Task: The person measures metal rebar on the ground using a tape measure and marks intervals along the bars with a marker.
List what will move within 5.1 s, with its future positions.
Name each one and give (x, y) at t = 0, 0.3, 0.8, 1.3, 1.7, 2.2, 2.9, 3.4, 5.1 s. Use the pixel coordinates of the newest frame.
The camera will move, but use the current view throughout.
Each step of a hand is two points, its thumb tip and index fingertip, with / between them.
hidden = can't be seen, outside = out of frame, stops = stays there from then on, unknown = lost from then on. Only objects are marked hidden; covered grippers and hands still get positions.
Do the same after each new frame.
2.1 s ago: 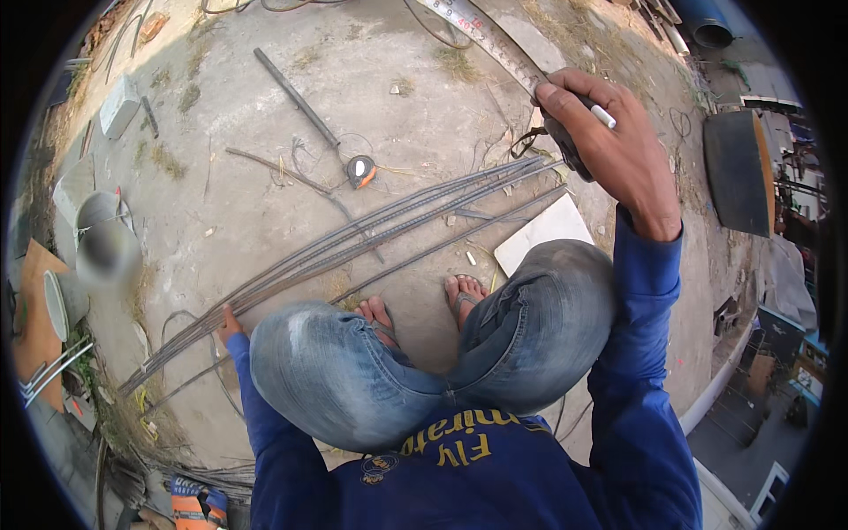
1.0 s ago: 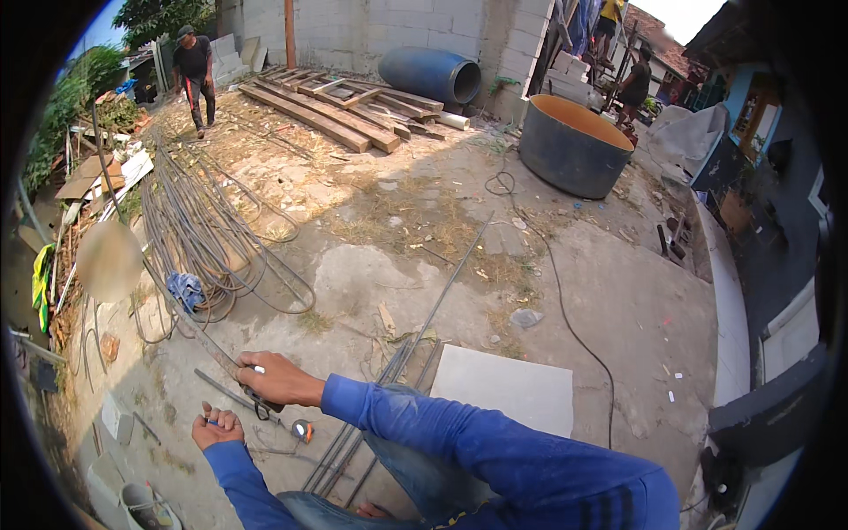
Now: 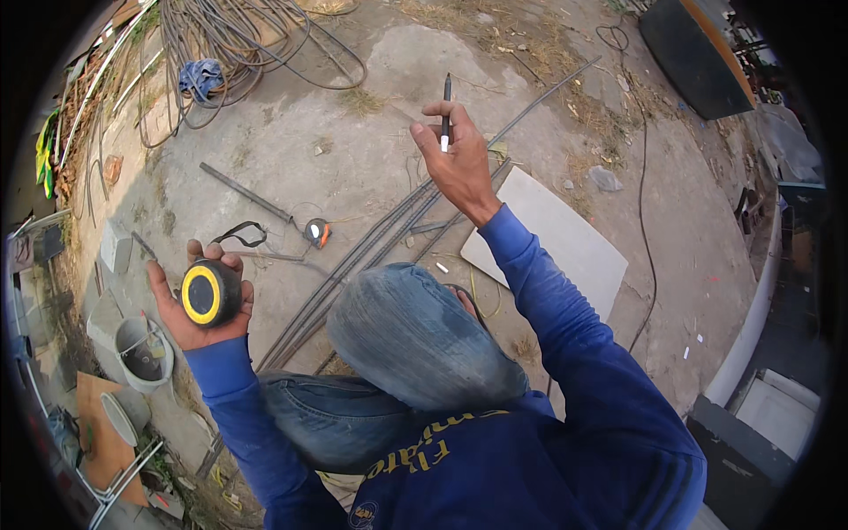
black and yellow tape measure: (209, 293) (214, 306) (247, 277) (267, 232) (231, 228) (235, 227) (231, 223) (253, 218) (243, 246)
black marker with white end: (445, 113) (453, 245) (428, 146) (195, 152) (205, 148) (204, 157) (221, 165) (278, 116) (231, 131)
small white marker cap: (441, 268) (441, 268) (403, 166) (291, 181) (193, 207) (193, 198) (186, 199) (263, 169) hidden
left hand: (158, 258)/(197, 249) (165, 276)/(194, 277) (199, 230)/(227, 236) (219, 190)/(236, 170) (177, 209)/(190, 198) (184, 205)/(195, 197) (173, 210)/(194, 200) (178, 210)/(212, 196) (189, 204)/(219, 195)
right hand: (414, 138)/(426, 121) (447, 266)/(450, 253) (409, 180)/(416, 169) (219, 191)/(211, 178) (199, 138)/(203, 145) (197, 148)/(202, 152) (218, 149)/(223, 165) (265, 79)/(255, 109) (228, 105)/(236, 110)

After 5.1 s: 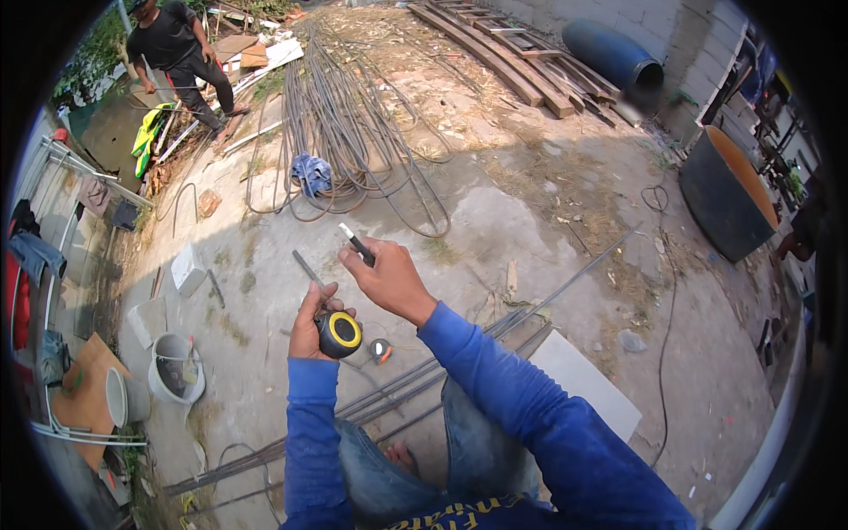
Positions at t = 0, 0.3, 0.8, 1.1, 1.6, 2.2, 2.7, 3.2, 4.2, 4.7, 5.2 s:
black and yellow tape measure: (339, 334) (341, 327) (341, 329) (337, 331) (325, 336) (334, 334) (353, 324) (358, 324) (357, 330) (354, 327) (353, 335)
black marker with white end: (360, 248) (483, 150) (444, 181) (437, 181) (404, 188) (373, 205) (335, 259) (338, 258) (336, 259) (357, 242) (334, 260)
left hand: (310, 284)/(333, 288) (312, 279)/(332, 282) (312, 281)/(329, 283) (309, 284)/(328, 287) (303, 287)/(320, 290) (314, 284)/(334, 286) (328, 280)/(344, 281) (334, 278)/(347, 283) (334, 282)/(349, 288) (333, 278)/(350, 280) (336, 287)/(355, 303)
right hand: (366, 229)/(367, 233) (468, 155)/(469, 150) (427, 186)/(443, 172) (423, 181)/(447, 164) (399, 186)/(420, 166) (373, 201)/(375, 189) (324, 270)/(330, 263) (327, 269)/(335, 264) (321, 265)/(335, 268) (334, 246)/(329, 251) (319, 270)/(315, 276)

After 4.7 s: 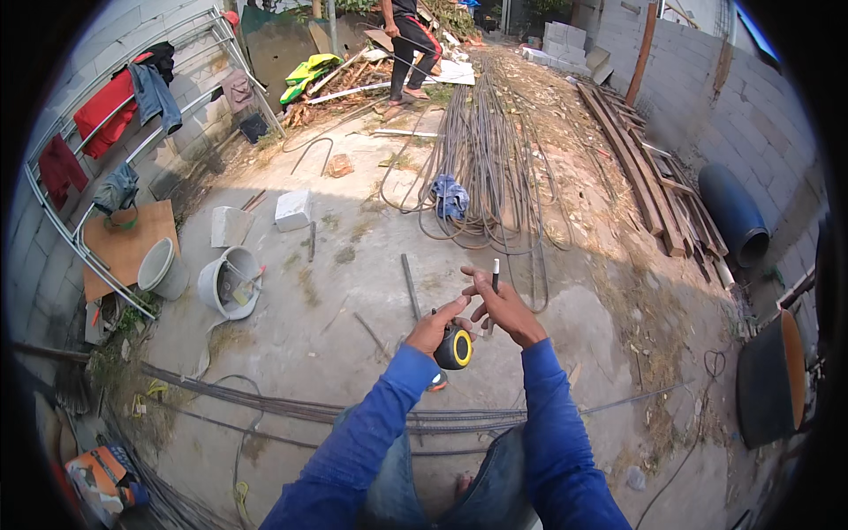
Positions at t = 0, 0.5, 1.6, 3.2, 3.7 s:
black and yellow tape measure: (454, 348) (453, 355) (491, 344) (447, 337) (452, 334)
black marker with white end: (496, 281) (467, 285) (614, 235) (495, 274) (547, 267)
left hand: (463, 299)/(470, 308) (462, 307)/(468, 330) (489, 292)/(500, 301) (446, 288)/(454, 298) (448, 285)/(453, 299)
right hand: (479, 274)/(465, 274) (454, 286)/(440, 288) (611, 246)/(621, 237) (488, 275)/(488, 284) (543, 258)/(529, 257)

